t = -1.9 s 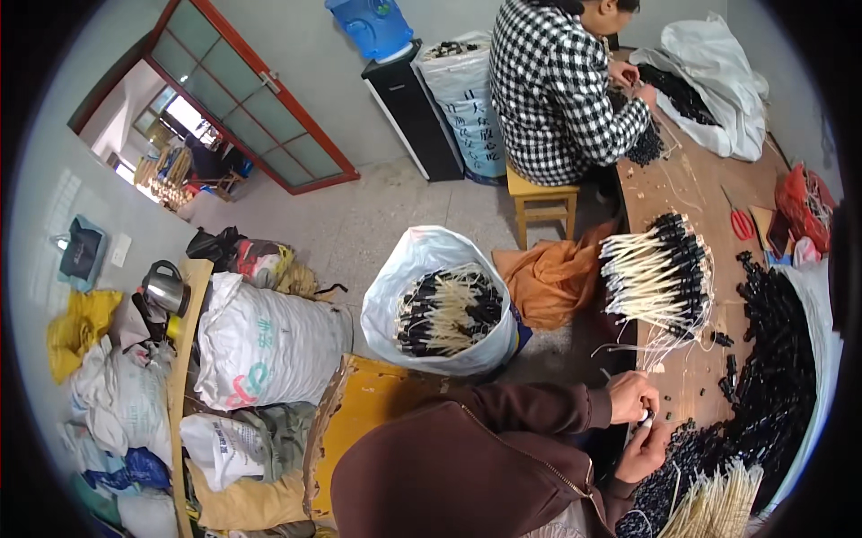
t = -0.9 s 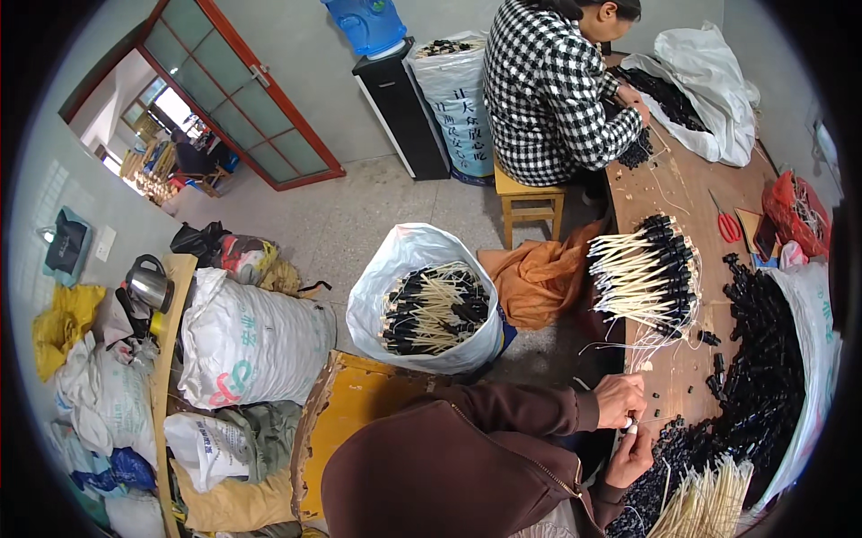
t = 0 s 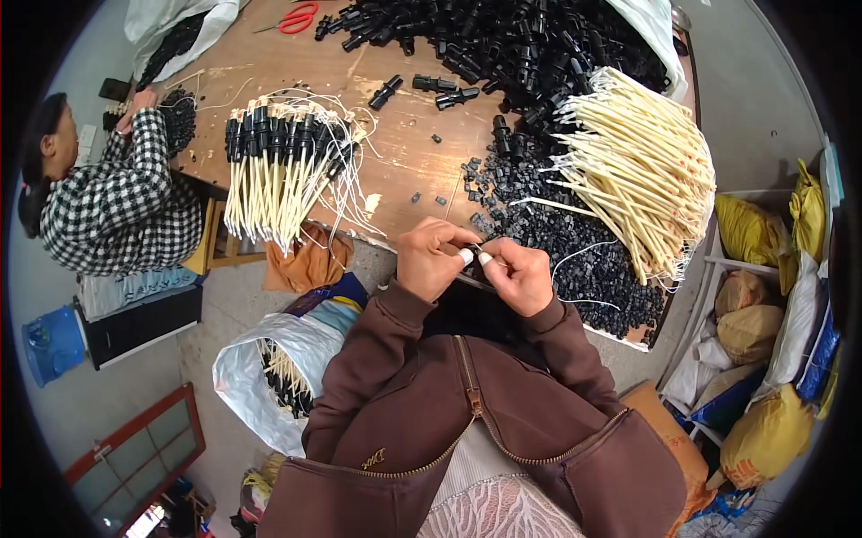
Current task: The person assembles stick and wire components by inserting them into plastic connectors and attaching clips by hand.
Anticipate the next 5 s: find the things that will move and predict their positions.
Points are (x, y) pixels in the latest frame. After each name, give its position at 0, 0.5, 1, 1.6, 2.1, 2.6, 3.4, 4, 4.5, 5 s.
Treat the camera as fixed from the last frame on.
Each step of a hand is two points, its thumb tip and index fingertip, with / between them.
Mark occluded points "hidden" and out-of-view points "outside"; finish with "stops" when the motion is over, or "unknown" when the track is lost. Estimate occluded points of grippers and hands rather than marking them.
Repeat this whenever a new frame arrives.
cream wired stick with black connector: (466, 253) (481, 256) (457, 259) (254, 153) hidden hidden hidden hidden hidden hidden
cream stick with white wire: hidden hidden hidden hidden (605, 208) (539, 162) (467, 216) (442, 230) (400, 258) (427, 268)
black plastic connector: (457, 97) (457, 97) (457, 97) (457, 97) (455, 97) (441, 138) (415, 220) (414, 224) (413, 228) (441, 238)
left hand: (469, 251)/(474, 237) (489, 257)/(501, 227) (472, 257)/(485, 238) (272, 131)/(252, 110) (448, 113)/(465, 106) (473, 151)/(476, 148) (421, 236)/(415, 205) (469, 245)/(467, 242) (422, 234)/(410, 223) (454, 249)/(446, 237)
right hand: (485, 261)/(485, 254) (529, 247)/(519, 236) (498, 256)/(497, 241) (440, 287)/(432, 262) (626, 233)/(634, 226) (556, 197)/(563, 179) (507, 240)/(498, 220) (518, 220)/(496, 194) (566, 184)/(536, 189) (478, 251)/(469, 233)

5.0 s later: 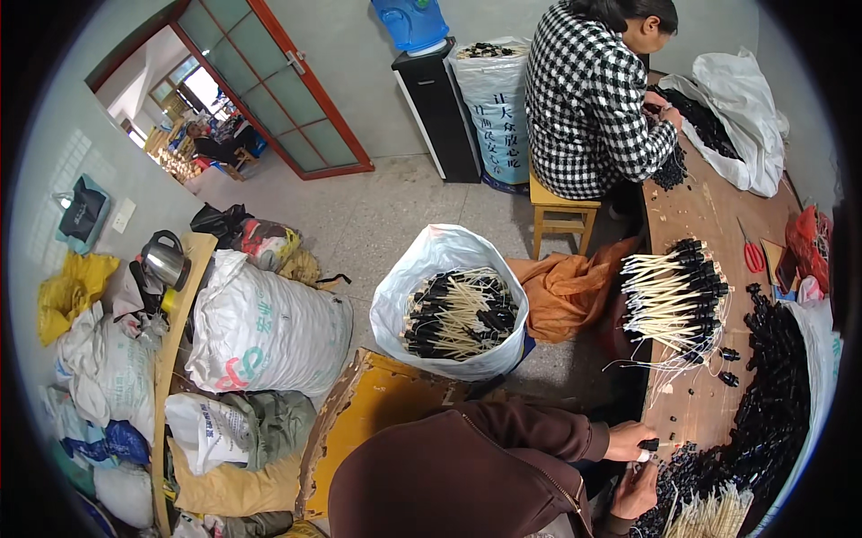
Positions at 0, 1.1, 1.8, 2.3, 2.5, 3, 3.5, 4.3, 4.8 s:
cream stick with white wire: (617, 438) (597, 444) (604, 444) (604, 447) (602, 447) (602, 448) (601, 446) (613, 433) (621, 425)
black plastic connector: (648, 445) (622, 450) (630, 448) (630, 452) (629, 452) (628, 454) (629, 452) (625, 458) (638, 445)
left hand: (641, 456)/(647, 447) (617, 460)/(634, 446) (617, 458)/(632, 445) (617, 460)/(629, 448) (616, 460)/(636, 447) (615, 463)/(640, 450) (614, 461)/(640, 448) (617, 459)/(637, 449) (616, 437)/(639, 441)
right hand: (633, 471)/(647, 461) (614, 472)/(618, 469) (619, 471)/(622, 468) (619, 473)/(622, 470) (618, 474)/(620, 471) (617, 476)/(619, 473) (618, 474)/(620, 471) (623, 475)/(626, 471) (631, 468)/(637, 463)

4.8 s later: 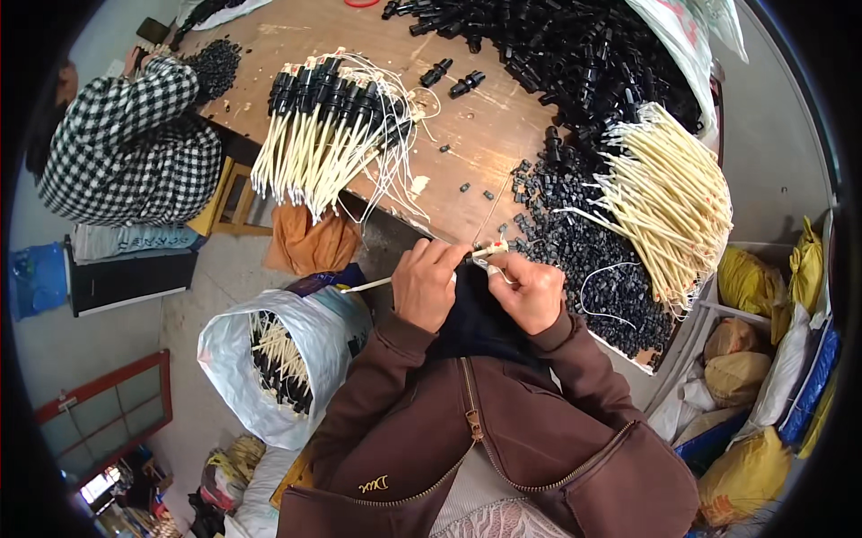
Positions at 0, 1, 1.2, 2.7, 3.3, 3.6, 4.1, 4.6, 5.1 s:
cream stick with white wire: (428, 269) (435, 279) (439, 288) (470, 239) (463, 233) (459, 222) (438, 256) (343, 137) (290, 115)
black plastic connector: (465, 258) (477, 271) (475, 278) (505, 238) (494, 222) (502, 230) (486, 254) (370, 103) (299, 80)
left hand: (445, 276)/(465, 249) (458, 282)/(484, 249) (466, 293)/(483, 255) (498, 237)/(506, 214) (477, 219)/(469, 217) (466, 235)/(466, 219) (474, 262)/(482, 247) (362, 119)/(358, 100) (299, 92)/(290, 70)
right hand: (496, 271)/(493, 261) (498, 280)/(492, 265) (486, 288)/(483, 274) (517, 239)/(511, 235) (509, 226)/(510, 226) (515, 224)/(504, 221) (495, 262)/(492, 243) (531, 230)/(536, 221) (470, 282)/(473, 272)

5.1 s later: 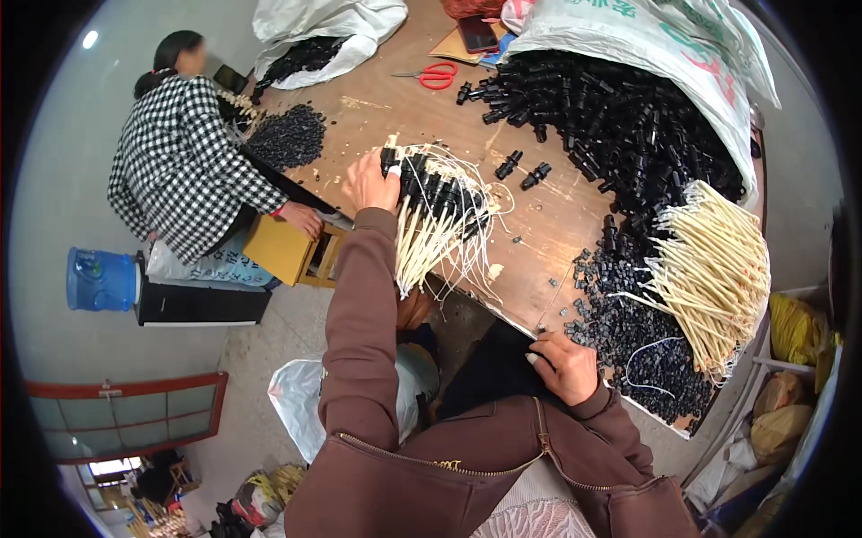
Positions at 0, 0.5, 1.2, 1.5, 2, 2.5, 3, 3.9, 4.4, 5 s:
black plastic connector: (508, 164) (518, 160) (584, 232) (573, 229) (589, 302) (550, 300) (514, 298) (491, 326) (502, 329) (501, 330)
black plastic connector: (535, 176) (547, 175) (618, 236) (618, 236) (618, 236) hidden hidden hidden hidden hidden
cream stick with white wire: hidden hidden (665, 276) (627, 298) (601, 315) (563, 318) (503, 322) (477, 351) (488, 353) (487, 353)
left hand: (389, 172)/(379, 150) (518, 191)/(538, 167) (542, 245)/(558, 233) (562, 239)/(578, 229) (587, 294)/(604, 301) (598, 335)/(603, 324) (523, 308)/(517, 298) (507, 337)/(503, 325) (515, 341)/(511, 328) (514, 343)/(511, 331)
right hand: (535, 357)/(538, 348) (611, 333)/(614, 323) (680, 308)/(684, 300) (642, 330)/(642, 316) (614, 336)/(615, 313) (620, 318)/(611, 281) (590, 308)/(580, 294) (514, 348)/(512, 337) (524, 353)/(523, 341) (520, 351)/(521, 340)

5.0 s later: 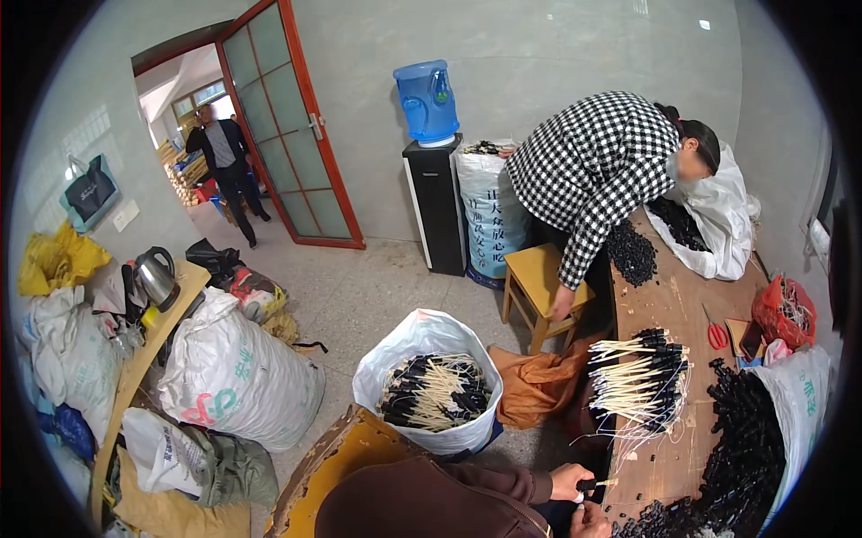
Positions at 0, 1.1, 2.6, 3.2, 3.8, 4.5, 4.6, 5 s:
black plastic connector: (586, 486) (584, 492) (589, 498) (588, 499) (592, 510) (596, 524) (592, 526) (590, 517)
cream stick with white wire: (563, 486) (562, 492) (567, 494) (568, 494) (588, 491) (583, 504) (581, 504) (576, 506)
left hand: (580, 499)/(587, 493) (581, 504)/(586, 497) (586, 507)/(590, 500) (582, 511)/(590, 502) (590, 500)/(605, 500) (582, 518)/(609, 520) (576, 522)/(607, 522) (592, 526)/(599, 522)
right hand: (580, 506)/(585, 503) (578, 511)/(583, 508) (579, 518)/(585, 514) (581, 517)/(586, 515) (595, 530)/(601, 526) (598, 537)/(603, 531) (588, 535)/(597, 526) (595, 535)/(598, 526)

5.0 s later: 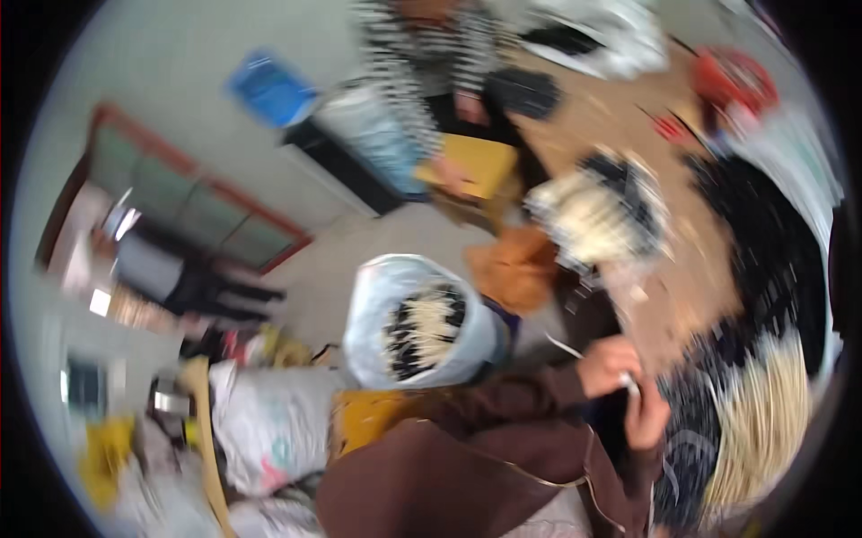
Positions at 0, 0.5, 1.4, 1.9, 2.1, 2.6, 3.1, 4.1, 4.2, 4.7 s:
black plastic connector: (622, 372) (612, 361) (640, 380) (654, 389) (658, 387) (669, 382) (653, 371) (659, 374) (661, 376) (648, 366)
cream stick with white wire: (599, 369) (577, 357) (589, 368) (627, 373) (630, 368) (654, 375) (624, 354) (637, 352) (636, 363) (617, 354)
left hand: (628, 382)/(632, 375) (612, 359)/(620, 351) (618, 378)/(623, 379) (649, 281)/(659, 277) (653, 280)/(665, 275) (677, 351)/(678, 349) (654, 370)/(668, 358) (651, 377)/(675, 363) (646, 378)/(668, 369) (634, 379)/(639, 371)
right hand: (638, 389)/(636, 378) (623, 372)/(620, 363) (620, 386)/(621, 374) (665, 391)/(661, 388) (669, 389)/(665, 386) (679, 383)/(671, 387) (656, 377)/(653, 370) (672, 382)/(676, 374) (681, 386)/(682, 376) (660, 375)/(661, 373)

